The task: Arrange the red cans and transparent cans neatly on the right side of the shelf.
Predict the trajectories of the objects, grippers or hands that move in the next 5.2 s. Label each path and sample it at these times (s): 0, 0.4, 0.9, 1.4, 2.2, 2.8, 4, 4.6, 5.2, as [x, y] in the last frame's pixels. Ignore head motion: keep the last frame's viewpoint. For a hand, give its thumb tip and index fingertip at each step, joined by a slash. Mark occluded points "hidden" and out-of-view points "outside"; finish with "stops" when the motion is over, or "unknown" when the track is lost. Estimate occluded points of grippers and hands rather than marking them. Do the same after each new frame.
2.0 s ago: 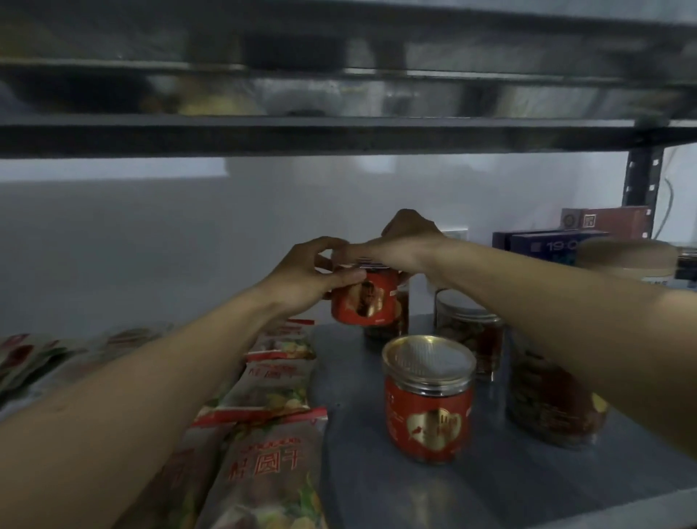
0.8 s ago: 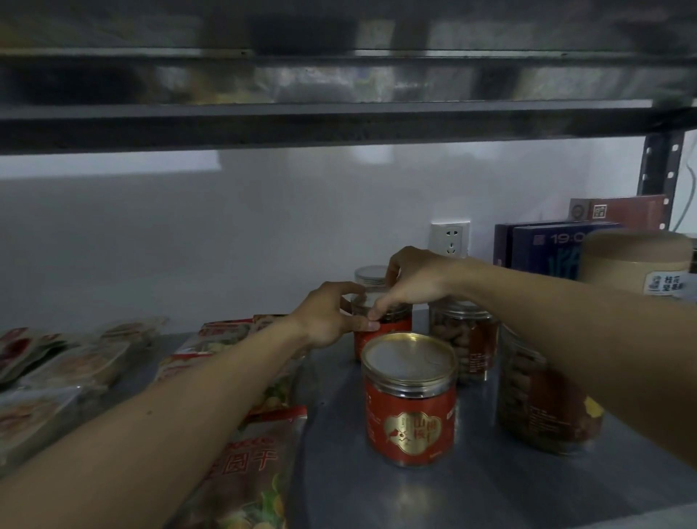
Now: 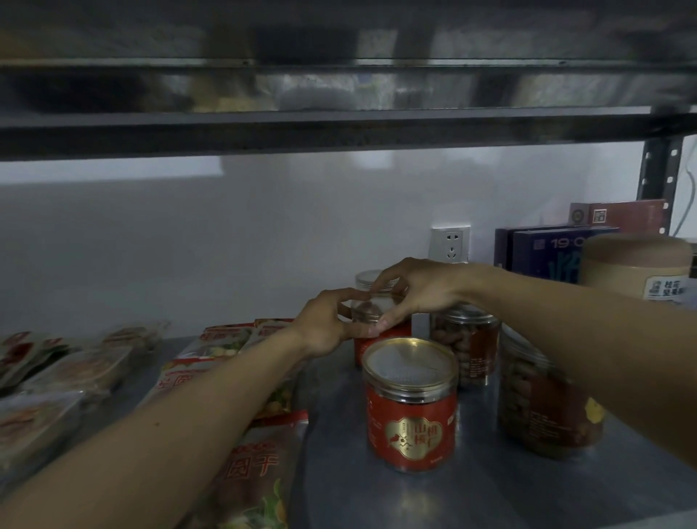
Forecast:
red can with gold emblem: hidden hidden [456, 284] [456, 284] [456, 284] [456, 284] [456, 284] [445, 273] [396, 240]
clear can with brown and yellow label: [371, 281] [371, 281] [371, 281] [386, 267] [496, 243] [537, 291] [518, 302] stops
left hand: [382, 326]/[373, 294] [370, 302]/[362, 270] [379, 279]/[365, 258] [379, 257]/[378, 243] [481, 220]/[472, 205] [523, 277]/[512, 258] [454, 268]/[447, 241] [425, 274]/[415, 236] [390, 236]/[375, 207]
right hand: [367, 327]/[363, 288] [372, 288]/[378, 259] [375, 279]/[380, 256] [378, 250]/[380, 237] [485, 212]/[483, 188] [522, 270]/[520, 251] [453, 272]/[453, 246] [432, 276]/[433, 240] [398, 214]/[408, 198]

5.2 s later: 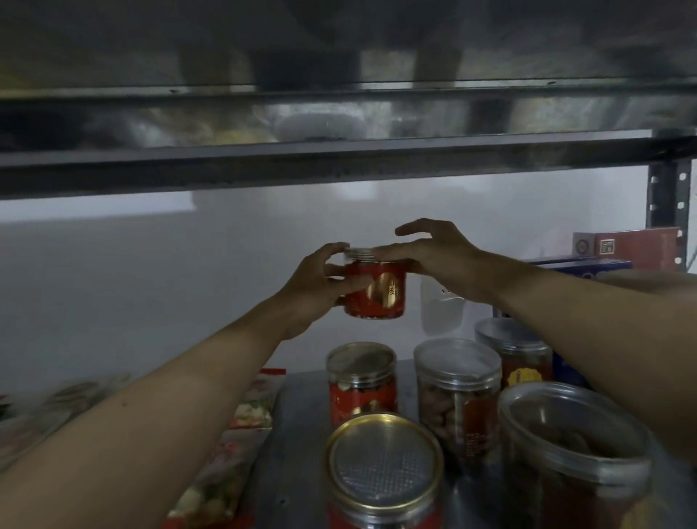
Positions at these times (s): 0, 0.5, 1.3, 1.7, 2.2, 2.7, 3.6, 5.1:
red can with gold emblem: [384, 480] [384, 480] [384, 480] [384, 480] [384, 480] [384, 480] [392, 502] [397, 509]
red can with gold emblem: [375, 284] [353, 310] [343, 342] [347, 340] [351, 332] stops
clear can with brown and yellow label: [577, 464] [577, 464] [577, 464] [577, 464] [577, 464] [577, 464] [577, 464] [563, 477]
left hand: [369, 278]/[354, 244] [344, 312]/[337, 279] [332, 347]/[333, 321] [335, 344]/[338, 327] [329, 343]/[315, 304] [338, 395]/[327, 350] outside/[361, 435] outside/[538, 404]
right hand: [376, 254]/[390, 233] [342, 293]/[360, 267] [336, 336]/[350, 308] [342, 337]/[357, 314] [338, 325]/[350, 292] [350, 363]/[365, 323] [394, 491]/[403, 422] [683, 497]/[650, 403]

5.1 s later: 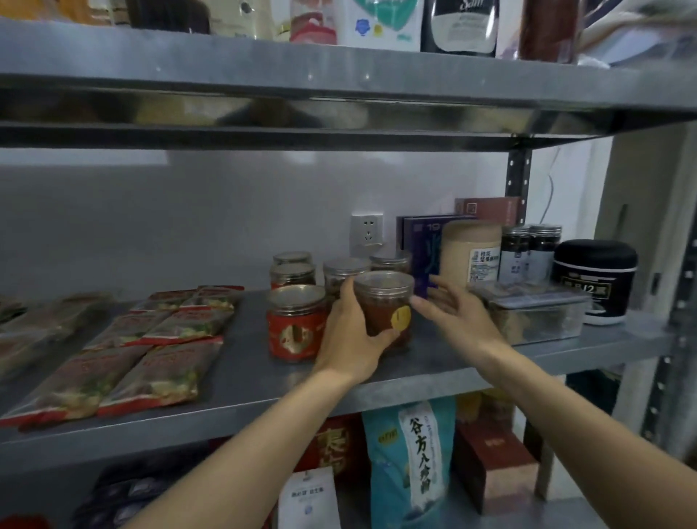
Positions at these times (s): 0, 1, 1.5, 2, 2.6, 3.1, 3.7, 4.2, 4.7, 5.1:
clear can with brown and yellow label: [344, 279] [344, 279] [344, 279] [344, 279] [344, 279] [355, 291] [360, 287] [369, 284] [374, 282] [377, 281]
clear can with brown and yellow label: [384, 312] [400, 311] [400, 310] [401, 310] [405, 314] stops
left hand: [402, 329]/[365, 269] [401, 328]/[377, 271] [399, 329]/[377, 273] [397, 327]/[369, 274] [361, 274]/[350, 240] [358, 282]/[361, 234] [360, 277]/[359, 250] [366, 272]/[365, 250] [372, 275]/[372, 252] [373, 274]/[374, 252]
right hand: [410, 298]/[423, 274] [418, 334]/[425, 290] [416, 332]/[423, 289] [419, 316]/[432, 273] [361, 247]/[367, 238] [365, 276]/[358, 251] [366, 270]/[366, 255] [372, 266]/[377, 260] [380, 262]/[382, 261] [383, 262]/[384, 261]

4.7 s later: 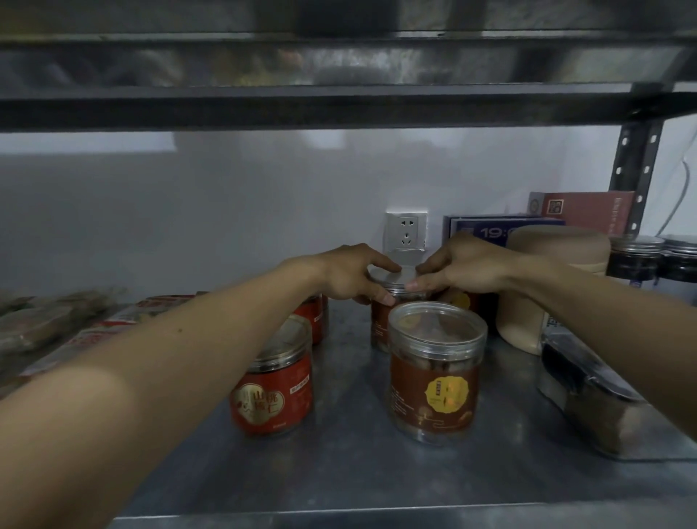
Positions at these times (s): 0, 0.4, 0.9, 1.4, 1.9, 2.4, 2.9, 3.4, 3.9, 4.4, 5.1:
clear can with brown and yellow label: [457, 300] [457, 300] [457, 300] [459, 287] [440, 266] [398, 252] [390, 264] stops
clear can with brown and yellow label: [399, 309] [403, 308] [405, 304] [403, 301] [403, 301] [403, 301] [403, 301] [403, 301] [403, 301] [405, 298] [422, 293]
left hand: [394, 301]/[399, 266] [396, 299]/[403, 266] [396, 295]/[402, 257] [409, 264]/[411, 247] [406, 250]/[405, 230] [385, 258]/[382, 227] [377, 268]/[375, 251] [369, 262]/[381, 252] [382, 260]/[387, 244] [399, 284]/[398, 274] [435, 266]/[420, 243]
right hand: [405, 285]/[412, 281] [410, 286]/[414, 281] [416, 283]/[422, 271] [446, 296]/[428, 255] [431, 275]/[414, 235] [388, 260]/[384, 225] [386, 265]/[378, 250] [391, 262]/[392, 250] [392, 251]/[394, 233] [417, 286]/[412, 275] [435, 257]/[432, 246]

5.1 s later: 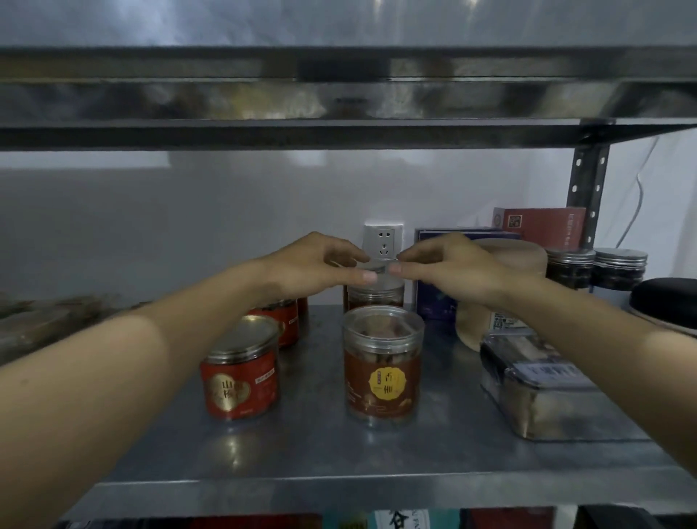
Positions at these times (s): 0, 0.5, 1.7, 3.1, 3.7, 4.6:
clear can with brown and yellow label: [383, 363] [396, 363] stops
left hand: [381, 274]/[377, 254] [398, 349]/[397, 290] [368, 263]/[355, 276] [217, 381]/[175, 331] [232, 388]/[223, 344] [230, 401]/[217, 357]
right hand: [386, 266]/[390, 256] [405, 320]/[414, 301] [379, 285]/[386, 279] [244, 395]/[277, 347] [242, 379]/[266, 335] [246, 391]/[258, 339]

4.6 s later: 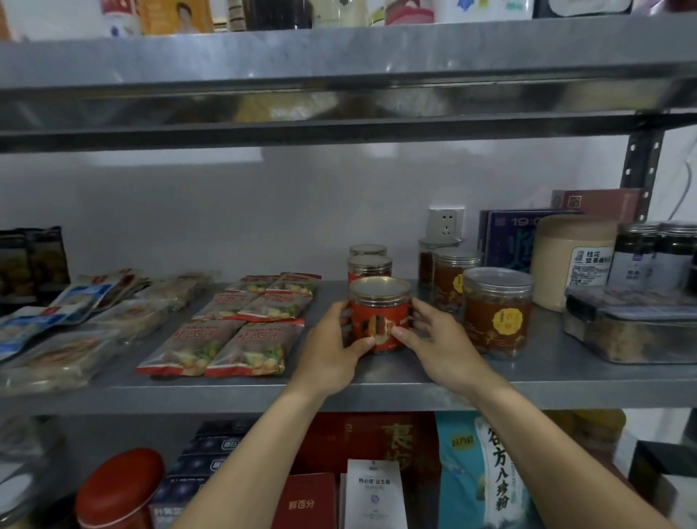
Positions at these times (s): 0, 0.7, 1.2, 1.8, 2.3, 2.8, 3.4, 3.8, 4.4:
left hand: [377, 335]/[365, 303] [345, 311]/[327, 285] [206, 355]/[205, 322] [225, 309]/[230, 302] [222, 312]/[228, 308] [56, 297]/[65, 283] [47, 314]/[74, 309] [56, 308]/[102, 302] [28, 298]/[51, 291]
right hand: [390, 327]/[391, 291] [385, 334]/[393, 311] [218, 364]/[254, 324] [218, 313]/[248, 287] [211, 319]/[234, 296] [57, 313]/[114, 278] [34, 346]/[92, 318] [74, 334]/[102, 319] [19, 299]/[75, 279]

